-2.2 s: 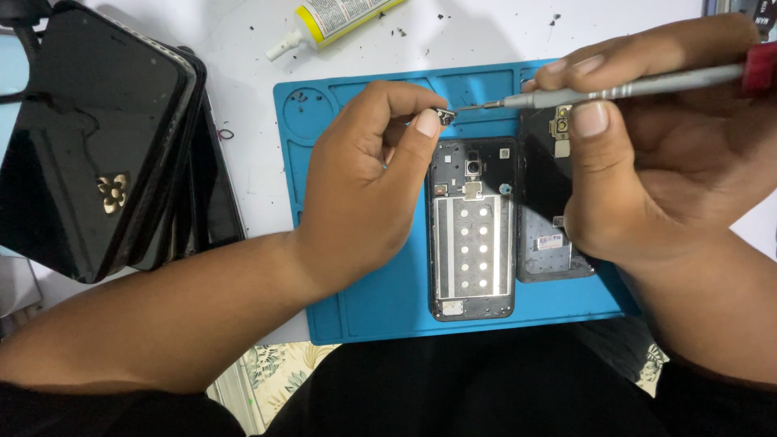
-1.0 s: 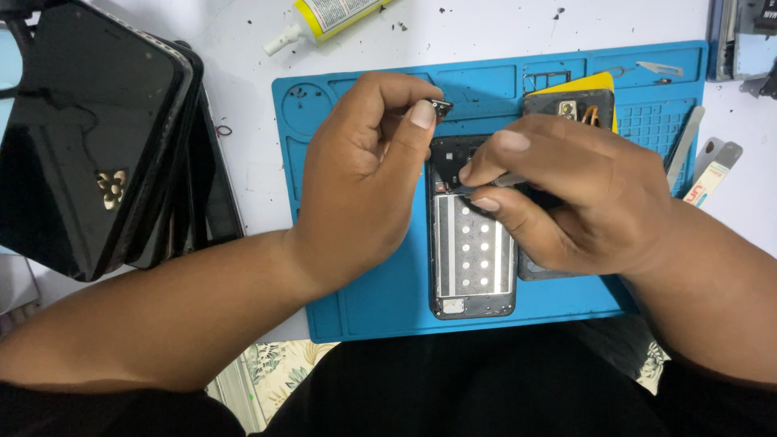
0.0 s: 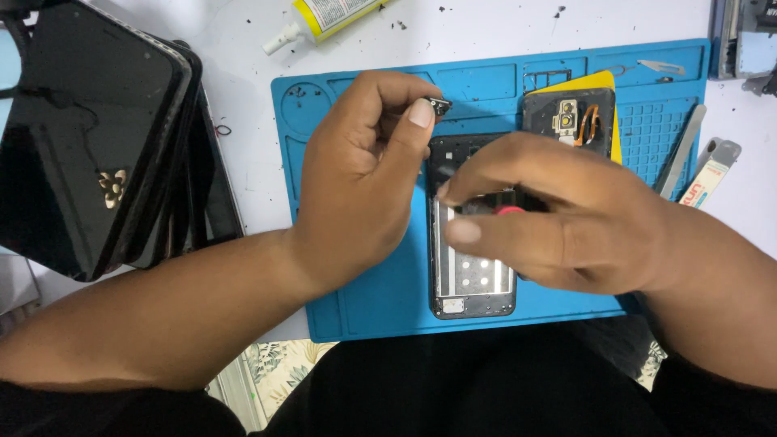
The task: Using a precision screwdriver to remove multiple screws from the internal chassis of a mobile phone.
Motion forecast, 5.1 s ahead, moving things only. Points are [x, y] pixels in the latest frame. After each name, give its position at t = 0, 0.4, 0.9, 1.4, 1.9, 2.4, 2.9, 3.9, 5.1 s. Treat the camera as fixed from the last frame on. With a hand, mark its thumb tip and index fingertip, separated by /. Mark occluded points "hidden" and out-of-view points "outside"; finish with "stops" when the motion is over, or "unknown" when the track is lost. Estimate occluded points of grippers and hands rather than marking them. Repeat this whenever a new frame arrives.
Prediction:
gray precision screwdriver with red cap: [488, 210] [484, 218] [487, 218] [478, 207] [510, 183] [471, 204] [493, 198] [494, 198] [629, 129]
left hand: [421, 108]/[437, 102] [423, 110]/[438, 101] [423, 110]/[439, 103] [422, 109]/[439, 106] [423, 110]/[438, 101] [423, 110]/[438, 104] [424, 110]/[441, 103] [424, 111]/[439, 105] [441, 164]/[444, 201]
right hand: [488, 222]/[456, 230] [478, 248]/[462, 254] [477, 253]/[469, 258] [518, 183]/[497, 185] [513, 194]/[542, 119] [501, 219]/[479, 212] [512, 197]/[504, 165] [510, 214]/[476, 219] [602, 143]/[718, 53]

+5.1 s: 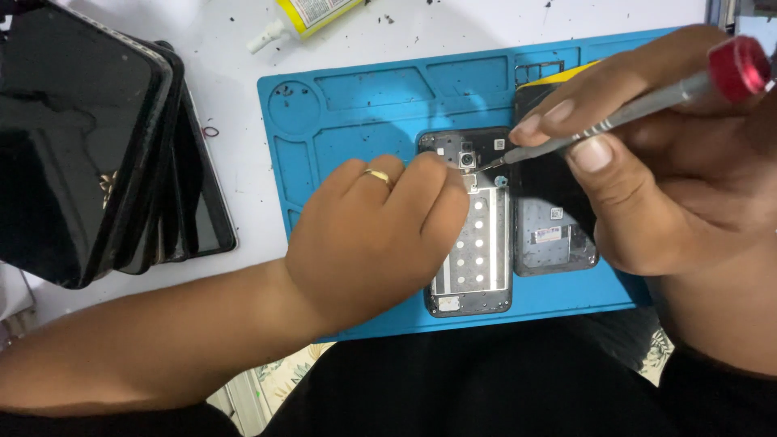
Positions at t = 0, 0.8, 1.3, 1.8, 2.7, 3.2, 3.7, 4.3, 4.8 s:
gray precision screwdriver with red cap: [613, 121] [629, 108] [632, 107] [632, 107] [647, 98] [647, 97] [640, 101] [541, 112] [494, 118]
small metal bracket: hidden hidden hidden [438, 188] hidden hidden hidden hidden [378, 89]
left hand: [427, 160]/[431, 199] [410, 175]/[432, 199] [416, 182]/[425, 220] [411, 180]/[441, 198] [461, 208]/[457, 186] [440, 204]/[450, 199] [448, 194]/[458, 179] [385, 85]/[391, 63] [396, 96]/[391, 60]
right hand: [589, 136]/[701, 38] [596, 116]/[568, 121] [595, 118]/[606, 82] [597, 116]/[592, 96] [606, 127]/[704, 33] [602, 123]/outside [597, 132]/outside [522, 128]/outside [492, 126]/[543, 38]

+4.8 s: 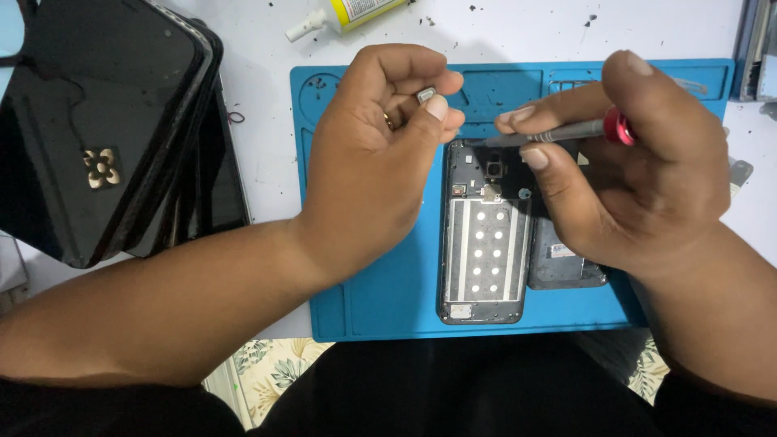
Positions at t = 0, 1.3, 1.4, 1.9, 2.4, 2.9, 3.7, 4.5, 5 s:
gray precision screwdriver with red cap: [549, 136] [531, 154] [540, 142] [537, 139] [541, 141] [540, 148] [530, 164] [565, 134] [653, 105]
small metal bracket: [426, 95] [436, 95] [436, 95] [435, 97] [435, 100] [435, 98] [437, 99] [442, 97] hidden
left hand: [444, 103]/[443, 67] [452, 105]/[452, 74] [452, 107]/[452, 74] [450, 107]/[457, 77] [449, 109]/[457, 77] [452, 109]/[456, 76] [450, 110]/[453, 72] [457, 112]/[451, 75] [453, 159]/[474, 150]
right hand: [537, 142]/[625, 64] [494, 165]/[498, 173] [520, 132]/[505, 144] [537, 149]/[560, 81] [499, 172]/[512, 145] [498, 168]/[499, 149] [504, 183]/[538, 122] [553, 148]/[638, 55] [628, 104]/outside

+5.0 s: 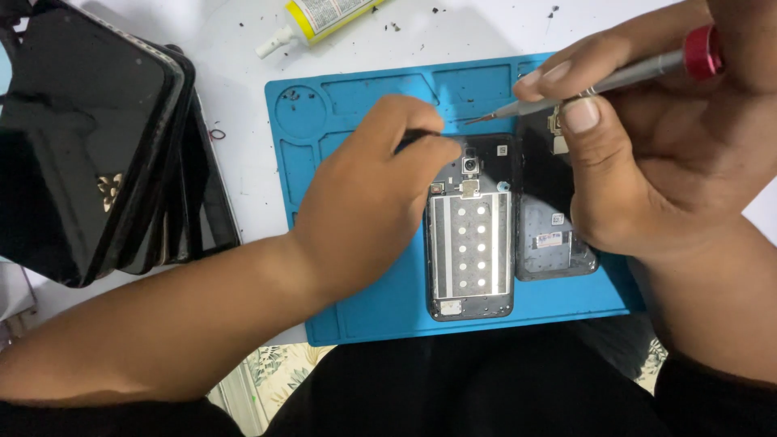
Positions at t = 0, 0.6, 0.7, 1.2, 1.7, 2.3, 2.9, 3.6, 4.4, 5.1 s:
gray precision screwdriver with red cap: [595, 89] [590, 91] [591, 91] [614, 78] [616, 59] [561, 150] [574, 144] [564, 133] [661, 34] [691, 51]
opened phone with exposed chassis: [469, 227] [469, 227] [469, 227] [469, 227] [469, 227] [469, 227] [466, 225] [471, 230] [531, 150] [504, 64]
small metal bracket: hidden hidden hidden [446, 130] [443, 119] [478, 162] hidden hidden hidden [556, 171]
left hand: [423, 158]/[442, 147] [431, 151]/[449, 158] [438, 151]/[452, 151] [426, 139]/[438, 124] [434, 124]/[449, 109] [472, 178]/[456, 151] [490, 309]/[472, 315] [478, 315]/[457, 326] [409, 182]/[436, 123] [415, 122]/[420, 80]
right hand: [576, 90]/outside [584, 93]/outside [583, 90]/outside [599, 87]/outside [657, 44]/[641, 33] [486, 167]/[492, 156] [550, 166]/[579, 172] [519, 140]/[512, 146] [615, 52]/[604, 58] [692, 37]/[663, 50]

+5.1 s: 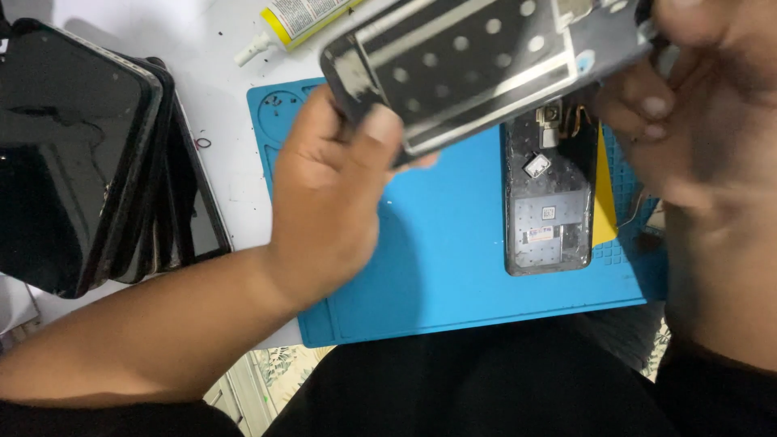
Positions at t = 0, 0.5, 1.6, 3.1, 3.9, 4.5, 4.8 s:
gray precision screwdriver with red cap: [670, 37] [692, 48] [665, 57] [602, 121] [544, 129] hidden hidden
opened phone with exposed chassis: [486, 58] [452, 157] [449, 240] [450, 240] [449, 243] [447, 248] [446, 249]
left hand: [387, 123]/[395, 80] [364, 88]/[385, 85] [448, 164]/[450, 147] [464, 215]/[440, 152] [460, 210]/[441, 156] [460, 211]/[440, 162] [461, 209]/[439, 165]
right hand: [666, 23]/[641, 37] [653, 18]/[607, 67] [629, 23]/[594, 77] [620, 123]/[556, 100] [517, 147]/[550, 56] [486, 166]/[482, 140] [504, 180]/[479, 129]

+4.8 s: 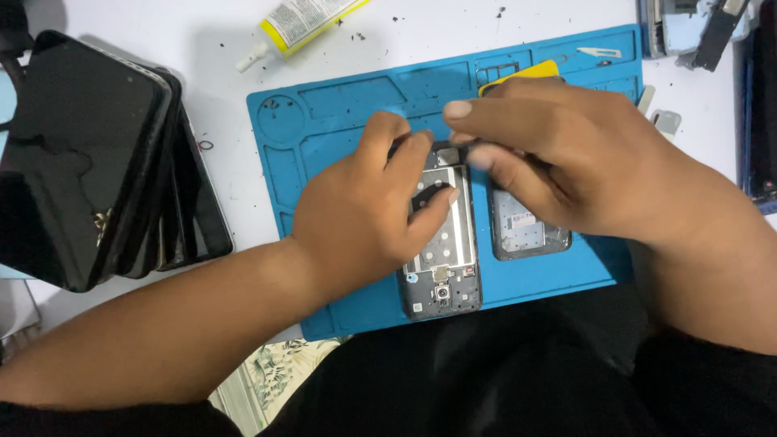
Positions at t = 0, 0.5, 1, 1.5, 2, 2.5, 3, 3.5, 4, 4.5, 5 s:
gray precision screwdriver with red cap: hidden hidden hidden hidden hidden hidden [514, 122] [515, 119] [516, 115] [556, 89] [545, 154]
right hand: [484, 159]/[458, 111] [498, 136]/[472, 100] [497, 153]/[469, 130] [474, 152]/[479, 126] [494, 152]/[476, 119] [477, 164]/[477, 138] [526, 147]/[487, 126] [514, 153]/[491, 110] [507, 160]/[490, 119] [553, 104]/outside [542, 170]/[520, 156]

